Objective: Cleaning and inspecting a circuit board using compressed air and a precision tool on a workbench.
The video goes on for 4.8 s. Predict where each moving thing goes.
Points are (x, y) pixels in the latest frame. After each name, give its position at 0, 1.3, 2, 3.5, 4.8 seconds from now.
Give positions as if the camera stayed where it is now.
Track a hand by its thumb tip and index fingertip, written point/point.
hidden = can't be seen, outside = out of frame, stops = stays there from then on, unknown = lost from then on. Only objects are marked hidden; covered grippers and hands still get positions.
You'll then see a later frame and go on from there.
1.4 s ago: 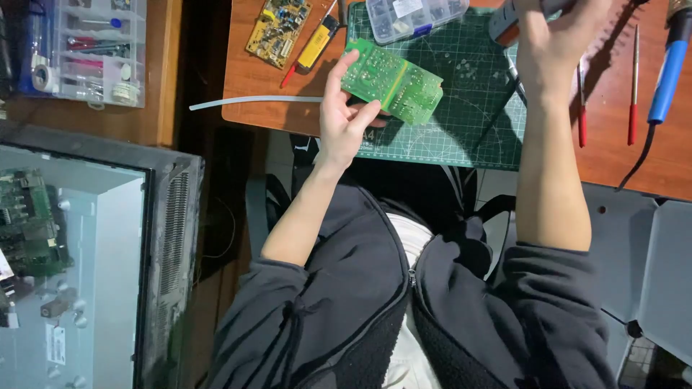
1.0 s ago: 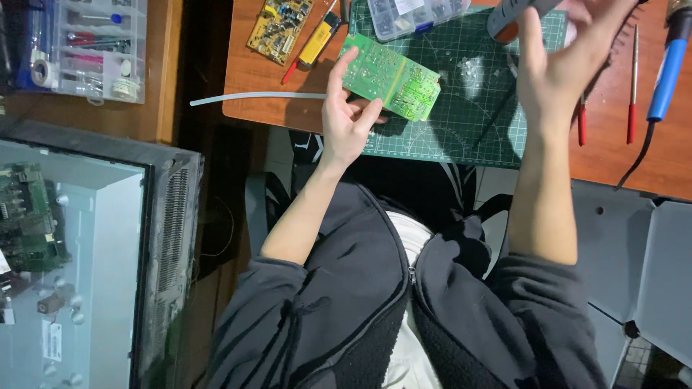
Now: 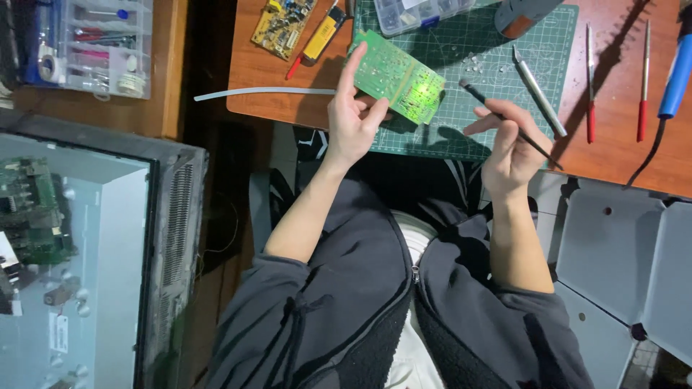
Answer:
thin black brush: (509, 123) (494, 123) (494, 126) (464, 132) (464, 129)
right hand: (508, 120)/(487, 102) (493, 120)/(469, 119) (496, 119)/(471, 124) (466, 129)/(446, 134) (458, 123)/(440, 128)

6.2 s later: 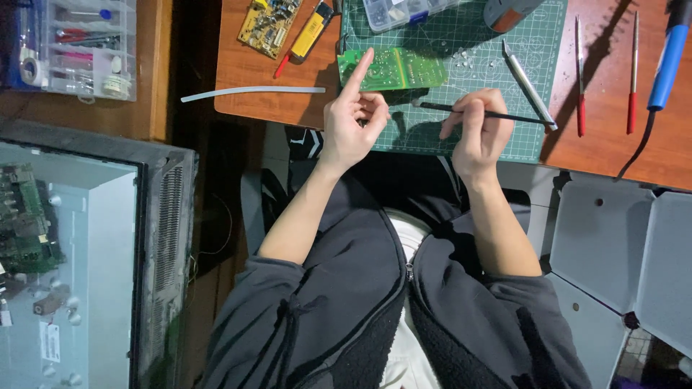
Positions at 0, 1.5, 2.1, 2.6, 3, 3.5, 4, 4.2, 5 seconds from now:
green circuit board: (394, 70) (398, 86) stops
thin black brush: (483, 113) (481, 121) (491, 118) (479, 122) (481, 117) (486, 118) (474, 133) (478, 132) (483, 124)
left hand: (384, 103)/(368, 53) (384, 101)/(367, 56) (391, 103)/(372, 55) (392, 104)/(373, 58) (392, 104)/(373, 59) (392, 103)/(374, 59) (392, 100)/(376, 53) (392, 100)/(376, 54) (394, 100)/(383, 59)
right hand: (478, 103)/(458, 110) (473, 106)/(452, 118) (483, 107)/(460, 108) (472, 110)/(452, 115) (478, 107)/(457, 112) (478, 110)/(461, 109) (465, 117)/(453, 120) (471, 115)/(458, 117) (475, 109)/(460, 114)

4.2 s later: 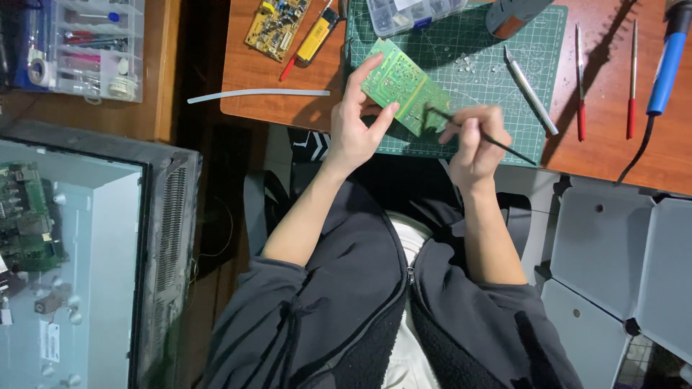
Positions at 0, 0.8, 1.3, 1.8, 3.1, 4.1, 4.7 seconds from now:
thin black brush: (480, 135) (485, 128) (474, 140) (478, 155) (495, 150) stops
right hand: (474, 118)/(460, 120) (477, 113)/(463, 117) (467, 123)/(455, 127) (467, 136)/(451, 141) (483, 134)/(467, 138) (484, 133)/(468, 135) (477, 138)/(462, 143)

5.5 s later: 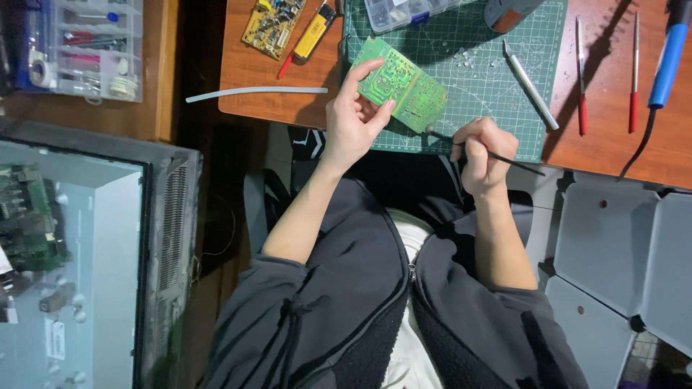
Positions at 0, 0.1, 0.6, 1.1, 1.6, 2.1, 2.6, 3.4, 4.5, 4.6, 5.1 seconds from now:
thin black brush: (486, 152) (482, 155) (456, 133) (486, 122) (482, 120) (483, 123) (475, 137) (479, 125) (473, 128) (462, 128) (467, 135)
left hand: (393, 103)/(383, 66) (393, 103)/(384, 65) (394, 104)/(385, 61) (396, 108)/(385, 59) (396, 108)/(386, 60) (395, 107)/(389, 65) (395, 108)/(390, 67) (392, 109)/(388, 68) (383, 98)/(347, 46) (383, 98)/(345, 46) (382, 99)/(352, 49)
right hand: (471, 136)/(456, 143) (469, 135)/(452, 145) (456, 117)/(440, 136) (484, 99)/(456, 118) (478, 101)/(455, 115) (482, 104)/(455, 119) (467, 115)/(440, 129) (466, 104)/(453, 120) (468, 107)/(444, 121) (460, 109)/(439, 117) (450, 119)/(441, 142)

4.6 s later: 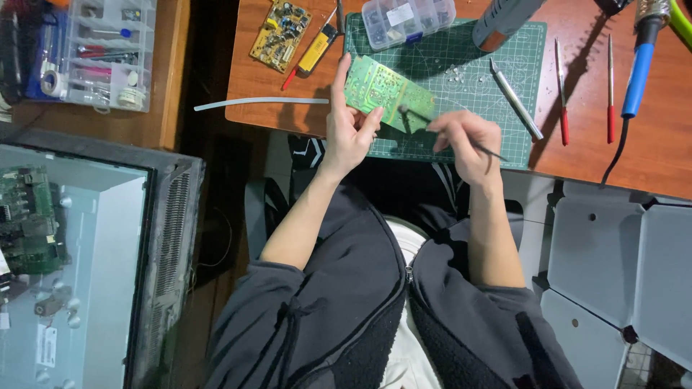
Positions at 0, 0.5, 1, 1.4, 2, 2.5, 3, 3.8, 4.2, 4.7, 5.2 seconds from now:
green circuit board: (389, 95) (390, 97) (393, 96) (396, 94) (395, 96) (395, 99) (395, 99) (403, 106) stops
thin black brush: (454, 135) (459, 141) (460, 147) (452, 139) (457, 145) (473, 140) (468, 137) (466, 146) (469, 151) (460, 147) (470, 150)
left hand: (380, 107)/(346, 59) (380, 108)/(353, 62) (387, 114)/(363, 66) (391, 115)/(363, 65) (389, 117)/(357, 62) (389, 113)/(355, 63) (378, 103)/(355, 78) (388, 105)/(374, 91) (384, 104)/(380, 87) stops
right hand: (452, 118)/(433, 125) (443, 126)/(434, 148) (441, 129)/(430, 144) (445, 128)/(432, 143) (449, 124)/(439, 147) (461, 116)/(446, 141) (462, 118)/(444, 137) (455, 120)/(443, 143) (458, 127)/(444, 149) (455, 129)/(440, 148) (469, 128)/(443, 151)

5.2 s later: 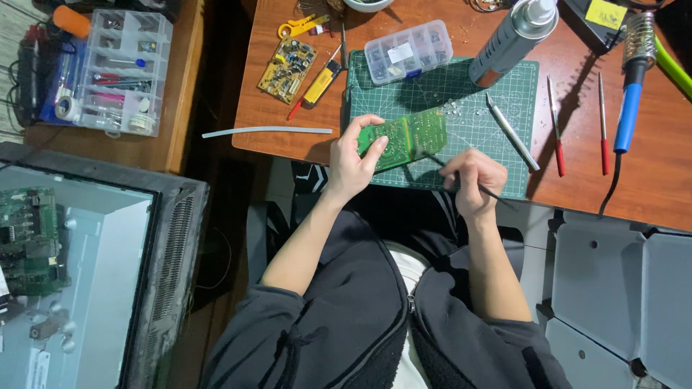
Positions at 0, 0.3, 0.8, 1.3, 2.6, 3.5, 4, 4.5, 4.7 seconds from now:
thin black brush: (468, 180) (465, 177) (458, 174) (460, 172) (476, 181) (478, 161) (480, 148) (478, 156) (484, 154)
left hand: (386, 137)/(382, 123) (386, 138)/(383, 122) (385, 138)/(382, 123) (384, 138)/(382, 124) (385, 140)/(385, 128) (382, 134)/(381, 109) (385, 120)/(390, 98) (385, 122)/(392, 99) (383, 126)/(390, 102)
right hand: (467, 160)/(442, 181) (473, 158)/(444, 181) (461, 156)/(439, 174) (463, 158)/(442, 177) (456, 154)/(446, 182) (469, 138)/(440, 155) (482, 126)/(448, 143) (468, 134)/(443, 157) (471, 131)/(445, 157)

